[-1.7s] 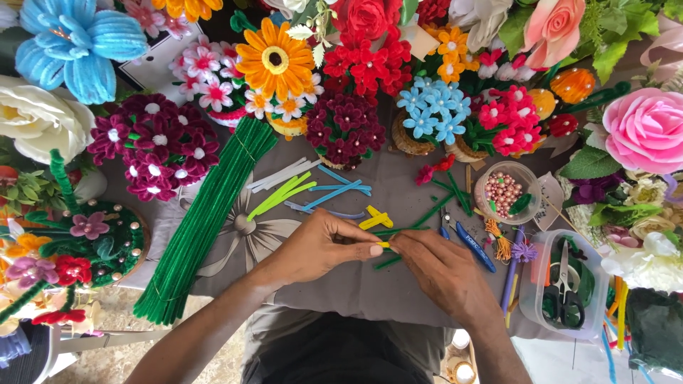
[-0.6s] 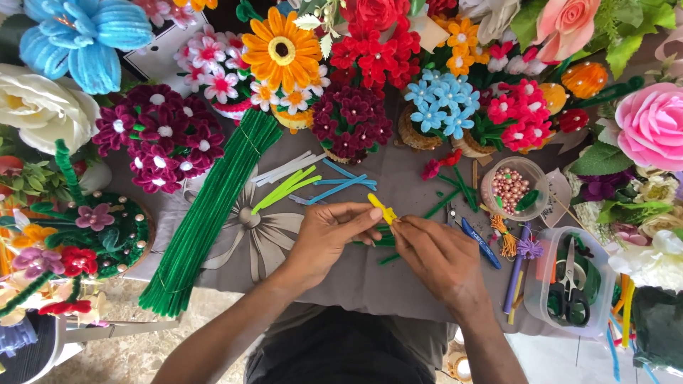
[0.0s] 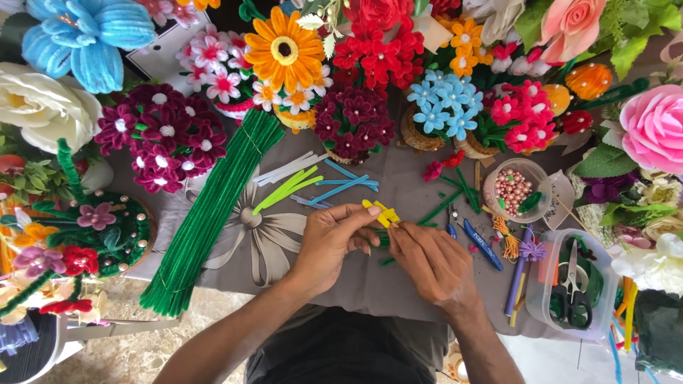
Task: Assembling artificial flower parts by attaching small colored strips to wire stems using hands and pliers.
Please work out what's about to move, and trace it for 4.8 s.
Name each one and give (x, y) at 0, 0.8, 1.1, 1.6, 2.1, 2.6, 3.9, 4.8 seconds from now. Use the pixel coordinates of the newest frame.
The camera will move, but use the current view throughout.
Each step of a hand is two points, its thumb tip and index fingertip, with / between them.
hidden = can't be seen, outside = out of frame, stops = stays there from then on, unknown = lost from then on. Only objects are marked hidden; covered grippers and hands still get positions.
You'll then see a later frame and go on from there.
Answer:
short yellow pipe cleaner strip: (376, 212) (355, 219) (347, 223) (363, 223) (394, 223) (394, 225) (386, 211) (391, 215)
short green pipe cleaner stem: (382, 230) (382, 230) (387, 228) (399, 230) (409, 234) (408, 246) (417, 244) (424, 239)
left hand: (378, 213)/(380, 216) (357, 216)/(357, 217) (348, 220)/(348, 216) (363, 220)/(367, 212) (394, 219)/(395, 206) (395, 228)/(394, 214) (381, 215)/(385, 207) (390, 223)/(391, 217)
right hand: (395, 234)/(393, 232) (428, 231)/(428, 225) (400, 235)/(398, 230) (406, 235)/(397, 231) (399, 237)/(401, 229) (394, 244)/(393, 250) (397, 244)/(396, 230) (399, 236)/(400, 222)

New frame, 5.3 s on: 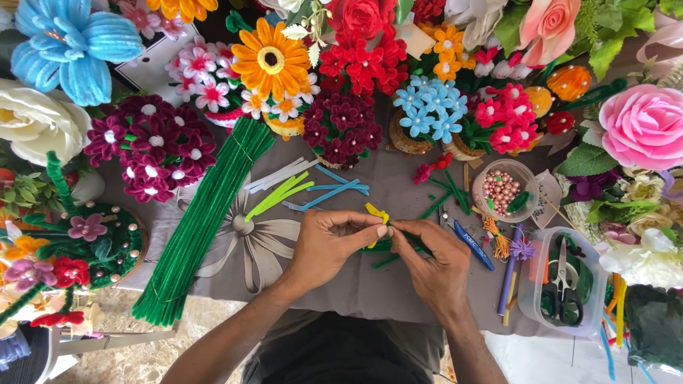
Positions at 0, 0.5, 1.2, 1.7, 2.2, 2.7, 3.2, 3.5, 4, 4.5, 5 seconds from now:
short yellow pipe cleaner strip: (383, 221) (381, 228) (401, 225) (390, 230) (385, 241) (387, 235) (388, 224) (385, 235) (384, 242) (407, 231) (407, 230)
short yellow pipe cleaner strip: hidden hidden (377, 220) (383, 223) (381, 224) (378, 231) (386, 223) (378, 240) (381, 247) (409, 229) (409, 227)
short yellow pipe cleaner strip: (374, 210) (374, 210) (374, 210) (374, 210) (374, 210) (374, 210) (374, 210) (374, 210) (374, 210) (384, 219) (399, 211)
short green pipe cleaner stem: (413, 239) (412, 240) (437, 240) (419, 245) (417, 244) (423, 243) (419, 242) (418, 242) (421, 245) (448, 245) (447, 243)
left hand: (386, 229)/(384, 217) (386, 233)/(383, 217) (367, 227)/(369, 224) (380, 232)/(383, 217) (384, 236)/(384, 212) (382, 224)/(385, 209) (387, 229)/(388, 214) (388, 235)/(388, 220) (391, 239)/(390, 224) (376, 227)/(388, 219) (385, 216)/(391, 212)
right hand: (393, 229)/(389, 224) (392, 230)/(390, 225) (413, 230)/(413, 223) (399, 243)/(399, 230) (394, 239)/(392, 234) (399, 236)/(397, 228) (396, 234)/(394, 227) (395, 235)/(393, 230) (399, 237)/(393, 233) (424, 237)/(422, 231) (420, 235)/(420, 229)

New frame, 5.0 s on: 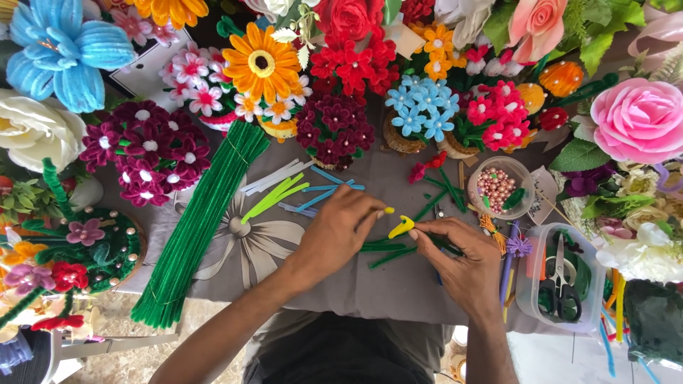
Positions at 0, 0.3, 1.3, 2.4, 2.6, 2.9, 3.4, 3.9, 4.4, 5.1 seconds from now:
short yellow pipe cleaner strip: (400, 229) (394, 219) (397, 216) (382, 238) (381, 239) (379, 240) (384, 232) (387, 223) (374, 234) (378, 228)
short yellow pipe cleaner strip: (402, 226) (393, 218) (396, 216) (378, 247) (375, 248) (374, 248) (379, 243) (385, 223) (371, 238) (365, 237)
short yellow pipe cleaner strip: (388, 210) (392, 207) (401, 209) (382, 231) (381, 231) (381, 231) (387, 225) (388, 221) (378, 230) (369, 231)
short green pipe cleaner stem: (441, 241) (429, 232) (426, 234) (415, 244) (417, 245) (421, 242) (417, 245) (410, 246) (407, 248) (398, 244)
left hand: (379, 215)/(385, 211) (391, 214)/(395, 198) (393, 223)/(393, 214) (389, 238)/(392, 224) (389, 239)/(393, 226) (387, 236)/(389, 222) (389, 233)/(395, 221) (387, 232)/(395, 222) (380, 239)/(378, 242) (374, 232)/(369, 239)
right hand: (413, 233)/(414, 228) (408, 219)/(404, 217) (406, 222)/(402, 218) (394, 242)/(396, 229) (394, 245)/(396, 228) (400, 243)/(399, 235) (395, 239)/(400, 234) (392, 237)/(396, 231) (387, 241)/(390, 235) (380, 236)/(373, 219)

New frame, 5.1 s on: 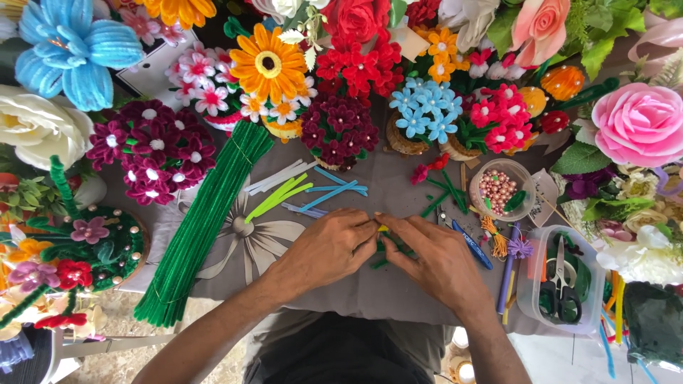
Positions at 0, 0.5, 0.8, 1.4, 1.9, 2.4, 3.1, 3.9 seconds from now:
short yellow pipe cleaner strip: (382, 228) (377, 229) (364, 233) (348, 248) (349, 251) (351, 254) (353, 248) (354, 242)
short yellow pipe cleaner strip: (369, 236) (365, 236) (362, 235) (345, 249) (347, 252) (349, 254) hidden hidden
short yellow pipe cleaner strip: (376, 231) (371, 232) (367, 232) (350, 248) (352, 251) (354, 254) hidden hidden
short green pipe cleaner stem: (401, 244) (403, 237) (406, 241) (382, 246) (383, 244) (390, 245) (382, 239) (390, 246)
left hand: (378, 232)/(373, 239) (371, 235)/(361, 245) (371, 237)/(374, 246) (372, 243)/(380, 242) (371, 239)/(376, 237) (378, 243)/(384, 251) (378, 236)/(380, 246) (376, 243)/(376, 256)
right hand: (384, 236)/(378, 219) (387, 236)/(382, 228) (391, 236)/(386, 229) (389, 240)/(380, 235) (393, 241)/(386, 245) (399, 250)/(386, 243) (391, 237)/(382, 235) (397, 245)/(388, 242)

